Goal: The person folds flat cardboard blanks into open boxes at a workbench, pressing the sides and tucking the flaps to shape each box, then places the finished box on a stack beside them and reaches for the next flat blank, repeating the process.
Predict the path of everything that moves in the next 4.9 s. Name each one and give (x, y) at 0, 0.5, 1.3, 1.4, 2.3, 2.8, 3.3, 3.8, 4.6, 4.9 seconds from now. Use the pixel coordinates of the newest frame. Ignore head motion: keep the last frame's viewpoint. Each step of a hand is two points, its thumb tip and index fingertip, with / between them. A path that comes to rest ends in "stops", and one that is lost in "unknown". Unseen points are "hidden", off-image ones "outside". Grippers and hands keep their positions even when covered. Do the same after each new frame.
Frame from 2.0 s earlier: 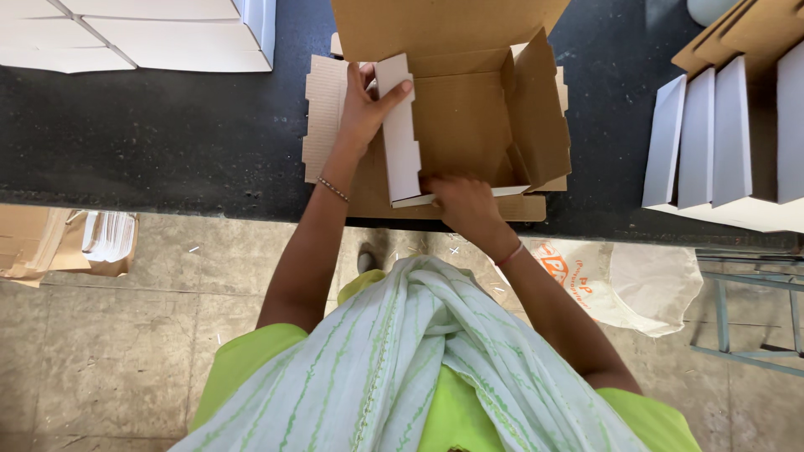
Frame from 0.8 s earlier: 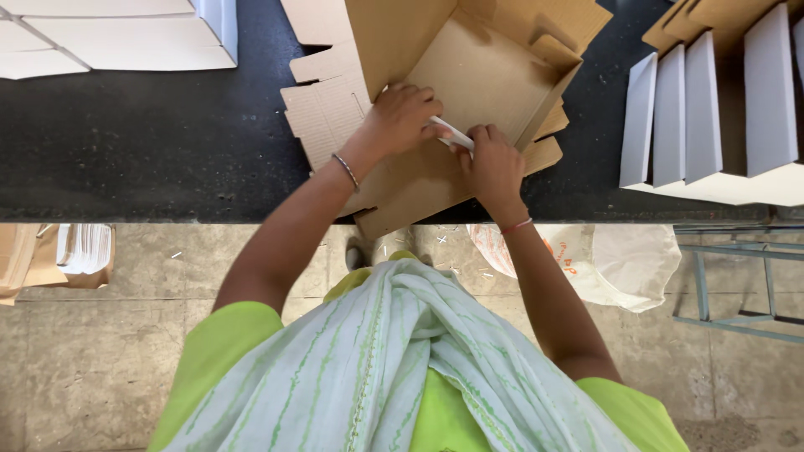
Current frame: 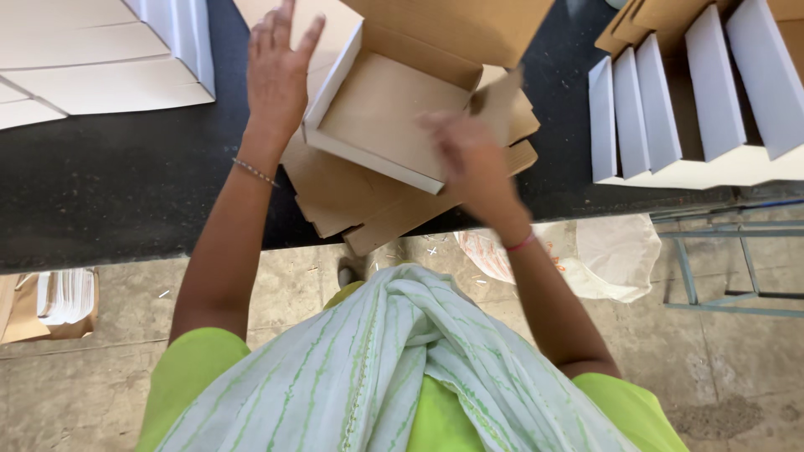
white and brown cardboard box: (402, 100) (427, 113) (425, 94) (424, 93) (423, 91) (419, 103) (409, 105) (733, 116) (754, 84) (754, 84)
white and brown cardboard box blank: (364, 182) (364, 182) (364, 182) (364, 182) (364, 182) (364, 182) (364, 182) (373, 112) (397, 132) (399, 136)
stack of flat cardboard blanks: (377, 195) (377, 195) (377, 195) (377, 195) (377, 195) (377, 195) (377, 195) (419, 142) (437, 170) (419, 166)
left hand: (308, 64)/(329, 33) (373, 171)/(375, 170) (415, 167)/(404, 163) (411, 158)/(402, 143) (432, 158)/(412, 157) (457, 171)/(456, 130) (305, 198)/(256, 181) (277, 169)/(259, 145) (284, 170)/(248, 155) (295, 173)/(255, 157)
right hand: (449, 151)/(430, 124) (503, 156)/(500, 148) (492, 142)/(472, 138) (488, 136)/(469, 124) (436, 166)/(450, 145) (476, 132)/(478, 108) (452, 195)/(443, 190) outside (503, 158)/(527, 130) (433, 167)/(460, 125)

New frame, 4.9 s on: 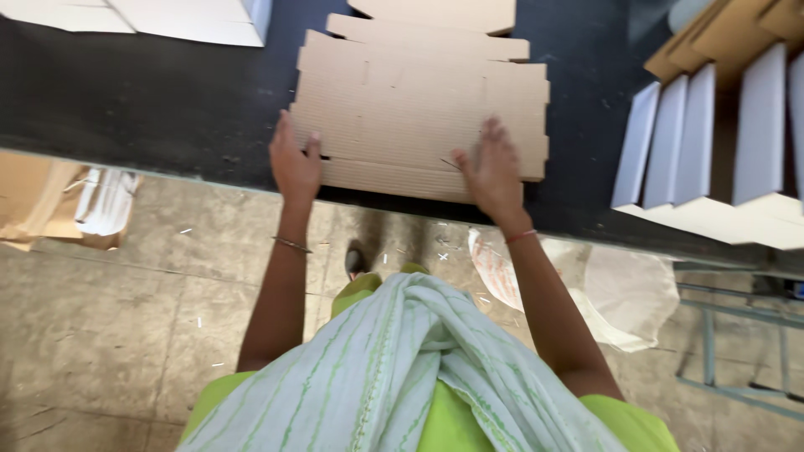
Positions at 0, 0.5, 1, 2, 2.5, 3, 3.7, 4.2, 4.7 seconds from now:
white and brown cardboard box blank: (421, 107) (416, 93) (407, 95) (415, 88) (418, 99) (427, 101) (419, 118) (418, 109) (411, 114)
stack of flat cardboard blanks: (421, 122) (412, 107) (394, 102) (297, 78) stops
left hand: (316, 128)/(281, 103) (324, 139)/(290, 113) (310, 143)/(285, 120) (334, 141)/(331, 121) (421, 175)/(401, 136) (378, 49)/(358, 46) (398, 88)/(388, 58) outside/(373, 29) (275, 91)/(290, 84)
right hand: (454, 155)/(492, 119) (377, 107)/(393, 69) (532, 181)/(557, 167) (516, 164)/(523, 143) (418, 170)/(443, 142) (486, 63)/(509, 65) (455, 96)/(471, 70) (494, 14)/(474, 50) (557, 143)/(532, 148)

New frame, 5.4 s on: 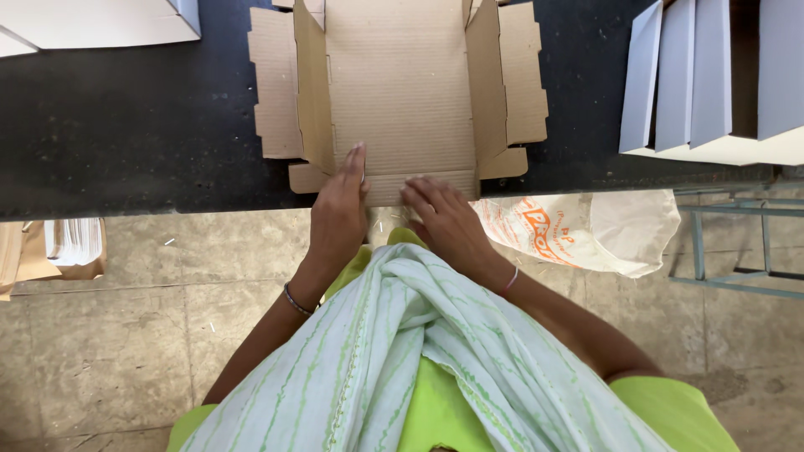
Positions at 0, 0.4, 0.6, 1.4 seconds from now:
white and brown cardboard box blank: (400, 88) (405, 75) (405, 64) (407, 82)
left hand: (365, 183)/(360, 144) (262, 121)/(272, 84) outside outside
right hand: (414, 223)/(407, 193) (433, 164)/(421, 157) (440, 160)/(423, 154) (442, 162)/(427, 156)

